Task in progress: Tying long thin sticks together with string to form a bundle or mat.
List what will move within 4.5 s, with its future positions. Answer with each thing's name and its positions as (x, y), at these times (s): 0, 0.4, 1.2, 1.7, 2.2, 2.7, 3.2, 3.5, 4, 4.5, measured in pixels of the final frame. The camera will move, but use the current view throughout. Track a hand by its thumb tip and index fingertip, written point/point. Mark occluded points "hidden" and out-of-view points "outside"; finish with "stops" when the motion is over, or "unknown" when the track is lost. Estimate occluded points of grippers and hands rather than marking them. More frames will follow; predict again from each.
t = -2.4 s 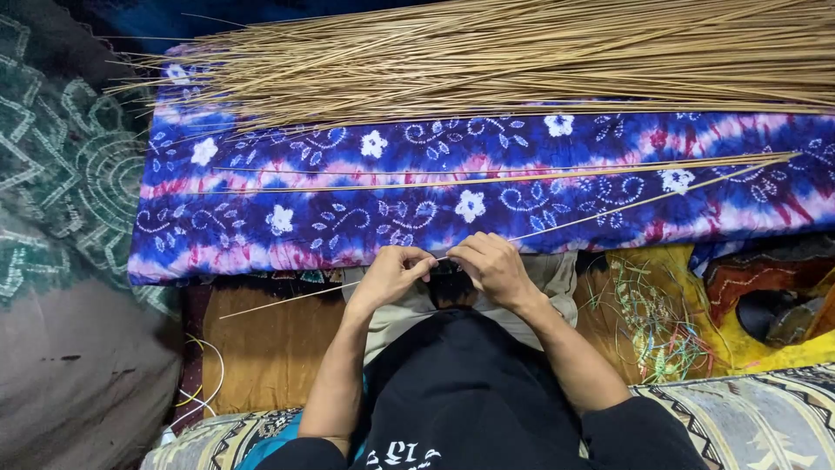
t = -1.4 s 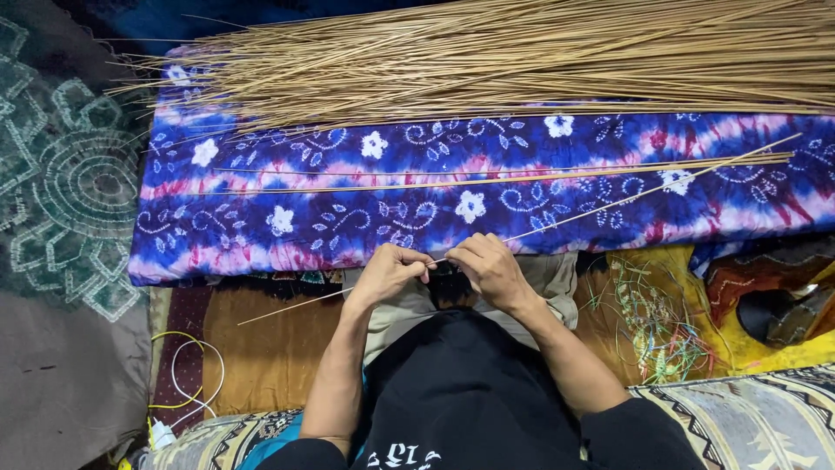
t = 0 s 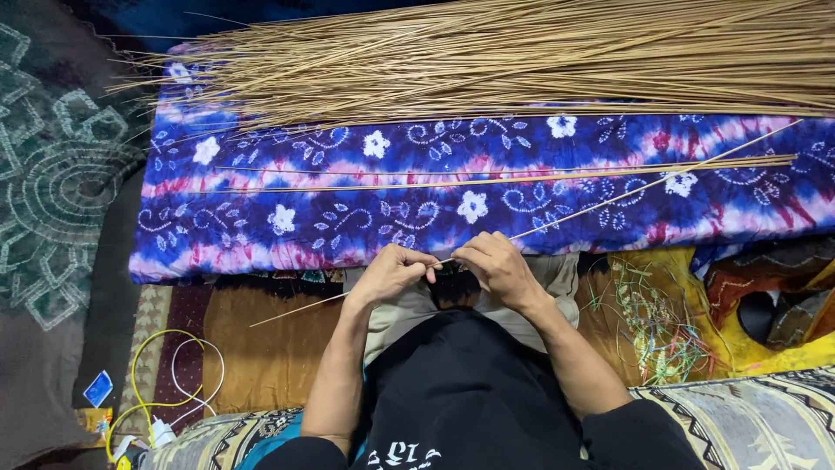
long thin tan stick: (527, 232) (503, 242) (519, 244) (511, 248) stops
left hand: (417, 273)/(439, 267) (415, 256)/(422, 260) (448, 266)/(438, 251) (423, 256)/(427, 257) (416, 263)/(424, 260) (414, 267)/(426, 260) (410, 267)/(426, 259) (410, 266)/(429, 256) stops
right hand: (457, 256)/(457, 257) (459, 251)/(458, 251) (463, 253)/(463, 252) (474, 249)/(475, 250) (475, 255)/(475, 252) (477, 253)/(476, 253) (478, 252)/(476, 251) stops

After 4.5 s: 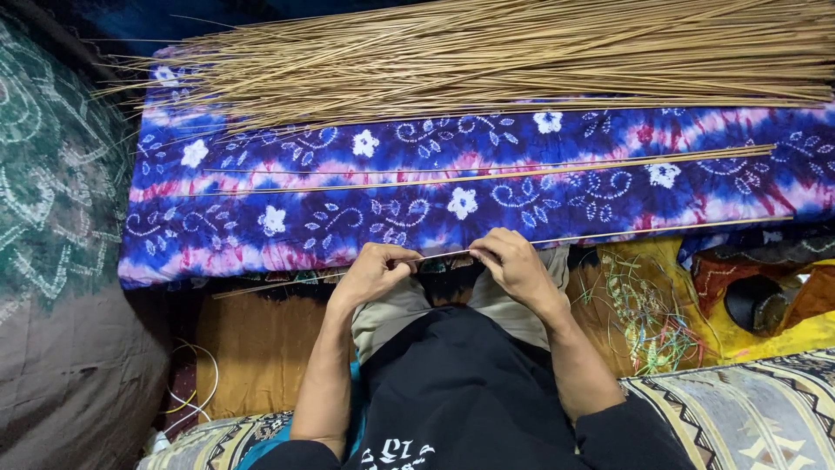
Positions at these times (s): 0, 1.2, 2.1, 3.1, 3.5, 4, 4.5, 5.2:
long thin tan stick: (502, 247) (525, 237) (534, 238) (539, 236) (541, 239) (540, 244) (529, 248) (512, 247)
left hand: (403, 269)/(423, 261) (426, 271)/(430, 268) (415, 276)/(433, 271) (415, 275)/(433, 273) (422, 272)/(437, 273) (421, 278)/(434, 276) (397, 273)/(418, 269) (428, 283)/(421, 260)
right hand: (473, 252)/(470, 249) (446, 259)/(448, 260) (444, 261)/(444, 261) (443, 262)/(444, 261) (446, 262)/(447, 261) (444, 264)/(446, 265) (458, 260)/(457, 260) (458, 252)/(459, 252)

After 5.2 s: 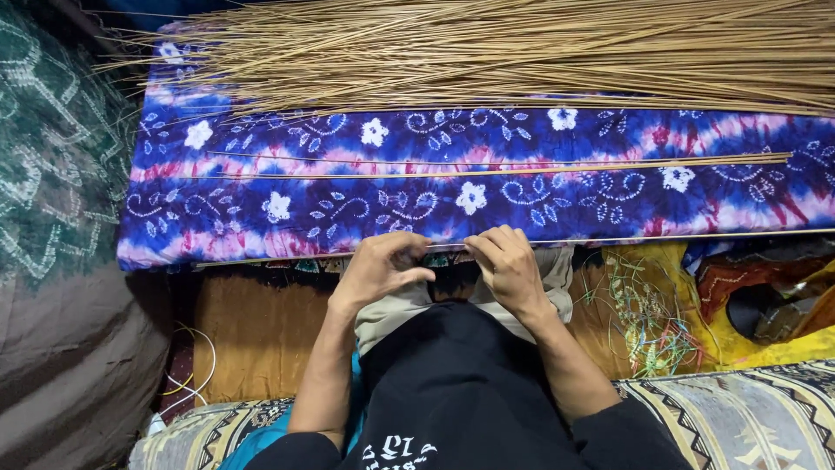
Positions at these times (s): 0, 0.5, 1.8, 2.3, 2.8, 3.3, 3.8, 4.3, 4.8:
long thin tan stick: (522, 243) (520, 244) (529, 244) (536, 242) (545, 239) (552, 242) (544, 240) stops
left hand: (435, 276)/(428, 252) (437, 254)/(434, 256) (424, 267)/(438, 259) (422, 269)/(439, 260) (423, 271)/(442, 257) (431, 266)/(438, 264) (423, 267)/(439, 264) stops
right hand: (466, 245)/(467, 245) (452, 252)/(453, 253) (450, 256)/(454, 257) (452, 257)/(454, 258) (459, 256)/(461, 257) stops

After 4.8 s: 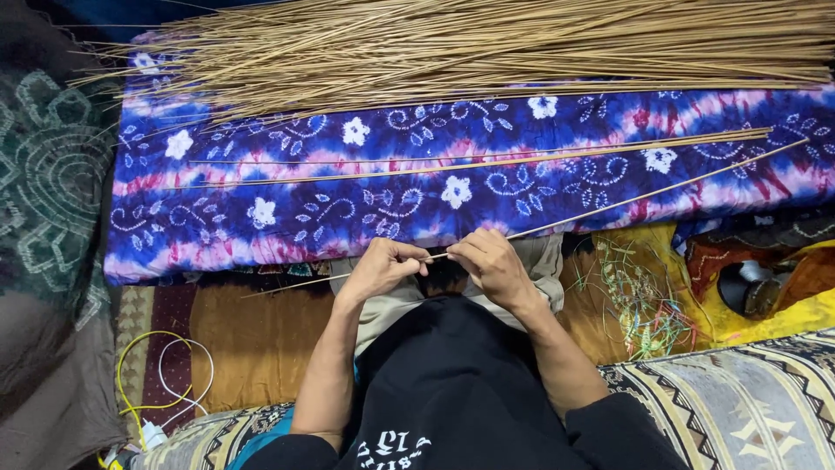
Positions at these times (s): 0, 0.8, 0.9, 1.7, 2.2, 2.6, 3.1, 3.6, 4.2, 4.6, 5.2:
long thin tan stick: (528, 232) (547, 227) (547, 227) (544, 227) (517, 251) (528, 258) (531, 261) (534, 263) (533, 271) stops

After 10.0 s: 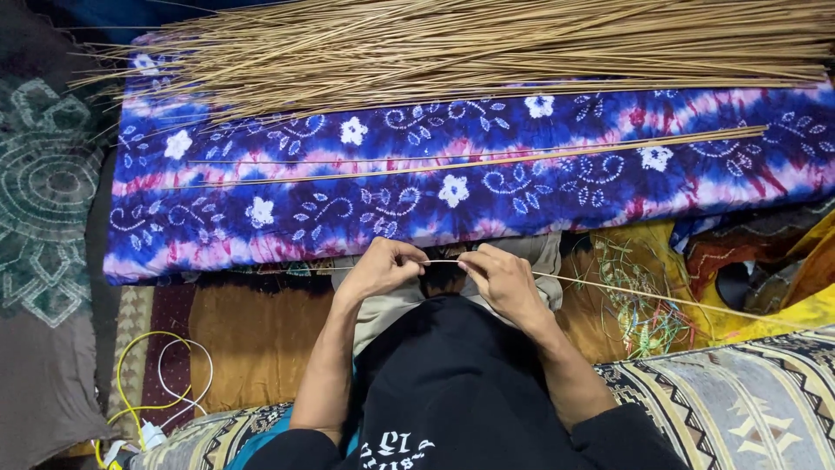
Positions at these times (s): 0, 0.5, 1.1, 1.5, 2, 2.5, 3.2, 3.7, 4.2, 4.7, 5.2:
left hand: (409, 267)/(427, 262) (418, 259)/(430, 259) (450, 266)/(442, 255) (445, 262)/(446, 263) (441, 263)/(438, 259) (437, 263)/(434, 260) (420, 267)/(438, 261) (423, 271)/(442, 266) (426, 276)/(449, 270) (437, 266)/(443, 266) (430, 272)/(431, 270)

